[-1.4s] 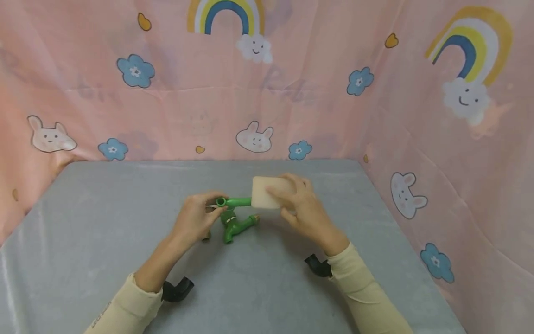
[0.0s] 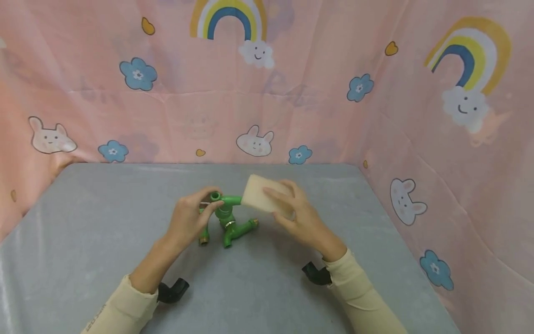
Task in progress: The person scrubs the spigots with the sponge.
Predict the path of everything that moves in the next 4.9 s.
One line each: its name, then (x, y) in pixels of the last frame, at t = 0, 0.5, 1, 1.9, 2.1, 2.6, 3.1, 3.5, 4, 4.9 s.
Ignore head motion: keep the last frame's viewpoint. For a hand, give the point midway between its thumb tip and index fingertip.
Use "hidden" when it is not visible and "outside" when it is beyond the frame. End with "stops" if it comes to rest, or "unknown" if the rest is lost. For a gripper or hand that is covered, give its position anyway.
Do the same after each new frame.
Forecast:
beige sponge: (264, 195) (257, 194) (264, 191) (254, 200) (254, 200) (278, 185) (275, 191) (263, 195) (270, 183) (257, 192)
right hand: (276, 200) (276, 198) (280, 197) (270, 204) (273, 203) (287, 192) (287, 193) (278, 196) (285, 188) (274, 199)

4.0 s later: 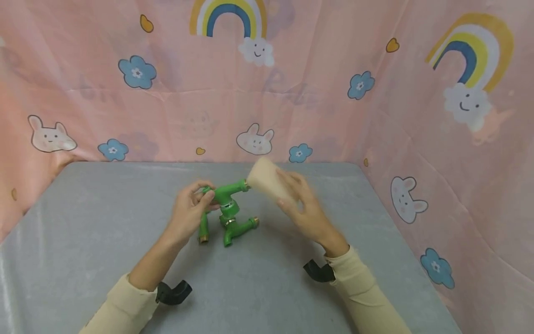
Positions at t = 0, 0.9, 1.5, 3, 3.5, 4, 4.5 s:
beige sponge: (270, 181) (257, 190) (279, 174) (271, 203) (262, 195) (251, 197) (277, 185)
green spigot: (225, 196) (227, 205) (230, 202) (232, 201) (222, 200) (220, 202) (199, 197)
left hand: (224, 191) (232, 198) (232, 197) (235, 202) (228, 195) (222, 189) (205, 182)
right hand: (285, 186) (274, 197) (292, 179) (284, 199) (276, 200) (268, 202) (287, 191)

